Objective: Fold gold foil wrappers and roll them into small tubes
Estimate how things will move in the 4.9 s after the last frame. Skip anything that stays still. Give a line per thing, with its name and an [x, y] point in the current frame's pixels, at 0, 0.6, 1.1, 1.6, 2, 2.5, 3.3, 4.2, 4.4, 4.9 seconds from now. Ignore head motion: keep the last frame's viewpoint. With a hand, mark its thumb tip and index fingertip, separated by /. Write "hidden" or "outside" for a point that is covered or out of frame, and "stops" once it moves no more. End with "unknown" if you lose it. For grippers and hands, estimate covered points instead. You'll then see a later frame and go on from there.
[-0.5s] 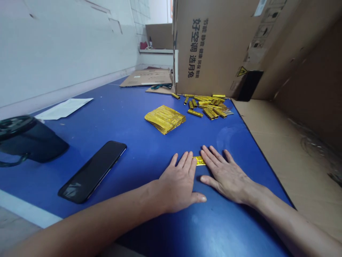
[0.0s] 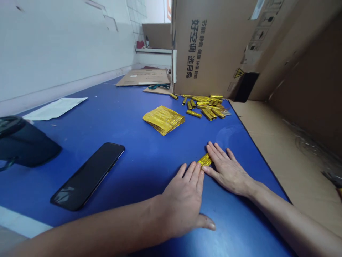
folded gold foil wrapper: [205, 161] [205, 163] [206, 162] [191, 154] [193, 152] [187, 150] [194, 151] [194, 150] [193, 151] [196, 150]
left hand: [217, 228]/[204, 171] [217, 226]/[203, 172] [217, 225]/[204, 173] [195, 179]/[192, 153] [201, 186]/[192, 149] [232, 194]/[209, 147] [208, 184]/[195, 151] [206, 185]/[193, 149] [205, 183]/[192, 149] [206, 185]/[194, 152]
right hand: [204, 166]/[206, 146] [205, 151]/[209, 139] [209, 148]/[210, 139] [193, 172]/[193, 149] [192, 171]/[197, 149] [195, 171]/[193, 151] [193, 170]/[196, 148] [194, 169]/[196, 148] [193, 170]/[196, 148] [195, 166]/[199, 144]

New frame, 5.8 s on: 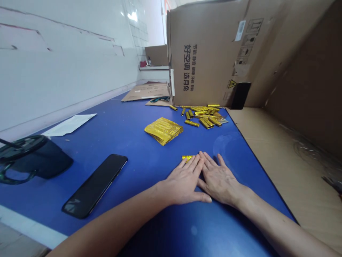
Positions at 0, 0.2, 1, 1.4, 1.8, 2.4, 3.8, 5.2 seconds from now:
folded gold foil wrapper: [190, 158] [195, 160] [191, 158] [194, 159] [194, 159] [195, 158] [194, 162] [193, 166]
left hand: [212, 202]/[204, 159] [203, 190]/[193, 158] [200, 191]/[191, 160] [199, 191]/[190, 159] [198, 186]/[190, 158] [197, 188]/[189, 159] [191, 172]/[187, 168] [188, 164]/[186, 167]
right hand: [193, 178]/[196, 157] [192, 177]/[197, 157] [189, 183]/[192, 160] [196, 179]/[197, 159] [196, 181]/[197, 159] [199, 166]/[201, 152] [202, 168]/[197, 164] [200, 162]/[201, 166]

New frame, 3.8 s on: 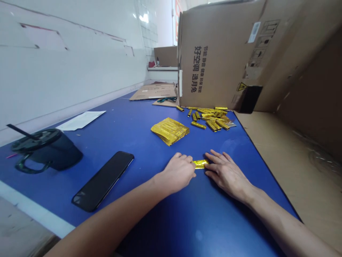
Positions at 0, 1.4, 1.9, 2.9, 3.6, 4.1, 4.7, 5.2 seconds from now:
folded gold foil wrapper: [200, 164] [198, 169] [198, 168] [194, 158] [196, 166] [200, 172] [197, 166] [200, 162]
left hand: [196, 175]/[192, 170] [193, 166]/[191, 168] [193, 168]/[193, 167] [207, 166]/[202, 166] [198, 150]/[196, 161] [204, 169]/[199, 174] [196, 155]/[194, 162] [202, 159]/[200, 157]
right hand: [208, 171]/[203, 167] [206, 165]/[207, 169] [205, 167]/[206, 170] [199, 172]/[203, 185] [198, 173]/[205, 188] [198, 175]/[205, 188] [201, 173]/[206, 182] [202, 168]/[206, 182]

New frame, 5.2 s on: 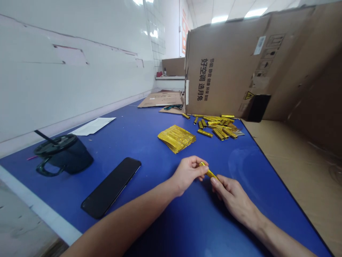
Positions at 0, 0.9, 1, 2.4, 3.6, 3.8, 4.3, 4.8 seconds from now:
folded gold foil wrapper: [209, 172] [206, 172] [201, 169] [204, 169] [206, 172] [216, 174] [216, 168] [227, 177]
left hand: [212, 169]/[209, 167] [204, 157]/[205, 168] [198, 153]/[198, 162] [218, 176]/[213, 180] [204, 161]/[199, 166] [213, 177]/[206, 179] [214, 174]/[211, 185] [218, 183]/[213, 194]
right hand: [211, 179]/[216, 194] [211, 179]/[218, 196] [212, 177]/[221, 195] [209, 181]/[210, 195] [211, 177]/[217, 192] [223, 166]/[228, 181] [222, 168]/[225, 188] [215, 174]/[221, 193]

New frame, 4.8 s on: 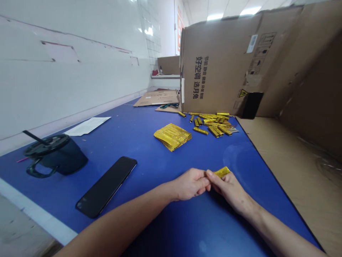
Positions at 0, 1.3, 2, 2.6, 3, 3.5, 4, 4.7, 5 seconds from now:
folded gold foil wrapper: [220, 173] [199, 170] [201, 172] [201, 170] [204, 172] [202, 170] [204, 179] [201, 170] [199, 170]
left hand: [211, 178]/[208, 189] [199, 157]/[192, 164] [203, 160]/[196, 168] [194, 162]/[195, 164] [203, 172]/[207, 168] [196, 161]/[195, 165] [203, 178]/[200, 183] [198, 164]/[197, 165] [204, 173]/[202, 172]
right hand: [208, 171]/[215, 188] [202, 177]/[211, 192] [202, 177]/[207, 193] [205, 178]/[211, 188] [207, 174]/[211, 185] [208, 175]/[213, 186] [205, 182]/[208, 191] [208, 175]/[209, 183] [207, 177]/[212, 188]

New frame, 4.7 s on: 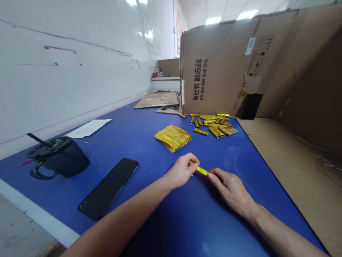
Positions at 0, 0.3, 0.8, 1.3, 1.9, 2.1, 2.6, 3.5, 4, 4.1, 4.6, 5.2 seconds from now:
left hand: [200, 165]/[199, 165] [206, 173]/[204, 173] [200, 160]/[195, 167] [201, 170]/[200, 173] [203, 170]/[204, 169] [204, 166]/[202, 173] [205, 175]/[204, 179] [201, 169]/[202, 171] [202, 171]/[203, 171] [199, 166]/[199, 165] [202, 166]/[201, 169] [204, 173]/[205, 172]
right hand: [209, 175]/[211, 183] [208, 177]/[214, 189] [210, 176]/[215, 187] [208, 178]/[206, 172] [208, 176]/[208, 183] [208, 177]/[209, 186] [207, 178]/[207, 187] [209, 177]/[206, 178] [208, 176]/[213, 188] [211, 174]/[215, 186] [210, 175]/[211, 180] [208, 176]/[210, 187]

